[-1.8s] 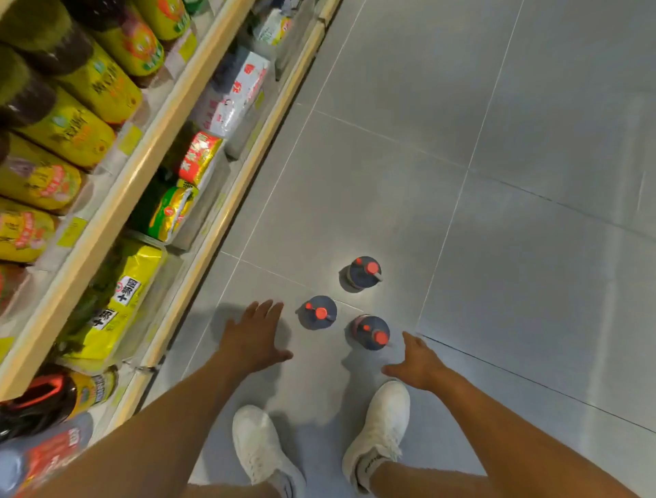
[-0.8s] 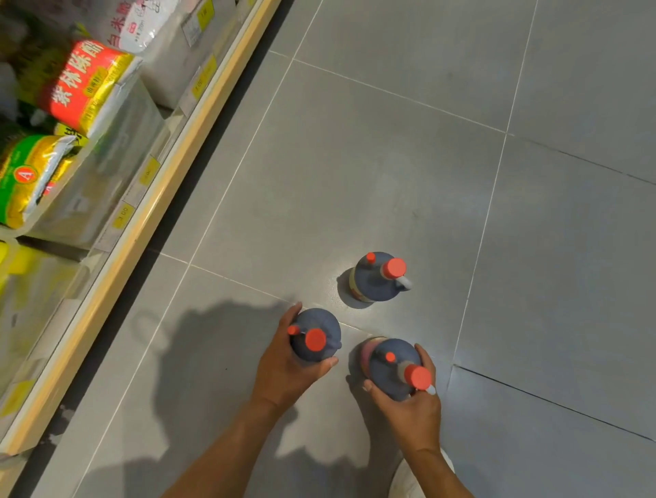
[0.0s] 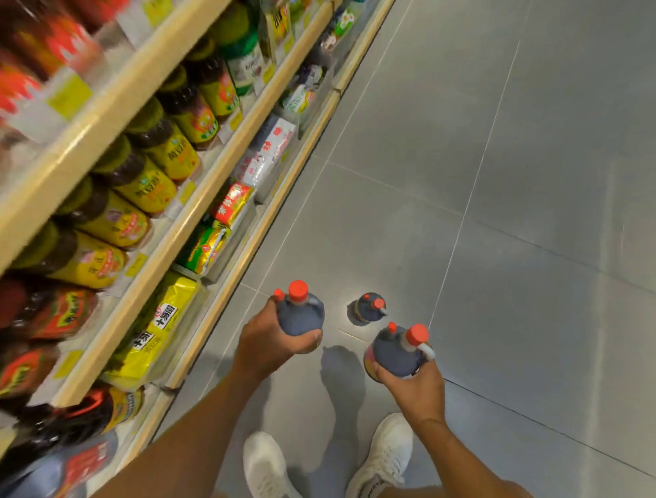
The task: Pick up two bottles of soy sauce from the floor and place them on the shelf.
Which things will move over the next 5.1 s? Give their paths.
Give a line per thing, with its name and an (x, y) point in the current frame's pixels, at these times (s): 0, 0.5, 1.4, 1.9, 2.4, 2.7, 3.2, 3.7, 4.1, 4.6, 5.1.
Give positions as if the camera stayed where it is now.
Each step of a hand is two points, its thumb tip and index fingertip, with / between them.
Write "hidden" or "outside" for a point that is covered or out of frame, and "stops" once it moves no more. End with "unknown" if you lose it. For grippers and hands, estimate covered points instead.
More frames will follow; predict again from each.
soy sauce bottle with black and yellow label: (300, 313) (188, 100) hidden hidden hidden hidden hidden hidden hidden hidden hidden
soy sauce bottle with pink and yellow label: (396, 352) outside hidden hidden hidden hidden hidden hidden hidden hidden hidden
left hand: (319, 335)/(290, 307) (284, 114)/outside unknown
right hand: (376, 361)/(405, 339) (609, 299)/outside unknown

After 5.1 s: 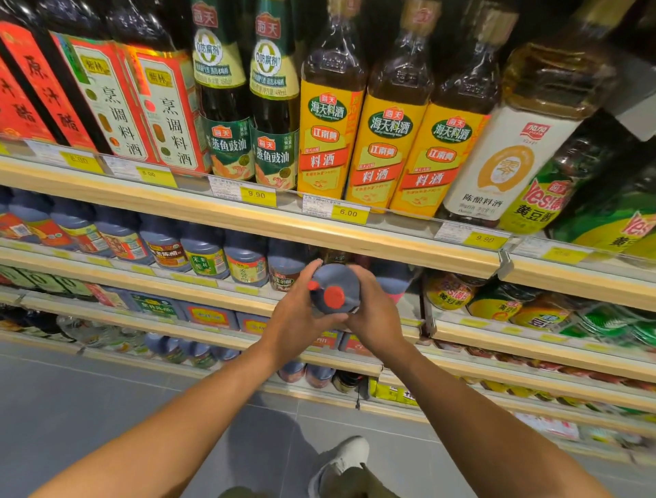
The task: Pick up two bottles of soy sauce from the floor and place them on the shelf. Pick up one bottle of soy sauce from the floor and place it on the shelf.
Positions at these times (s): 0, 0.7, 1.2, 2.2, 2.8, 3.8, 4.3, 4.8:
soy sauce bottle with black and yellow label: (335, 289) (335, 273) (328, 273) stops
soy sauce bottle with pink and yellow label: (392, 278) (392, 278) (392, 278) (366, 281) stops
left hand: (347, 316)/(320, 261) (326, 297)/(325, 275) (312, 301)/(324, 281) (309, 301)/(312, 272) (345, 355)/(342, 329) outside outside outside
right hand: (330, 301)/(342, 272) (333, 295)/(349, 283) (327, 291)/(340, 278) (363, 272)/(366, 282) (417, 345)/(419, 343) outside outside outside

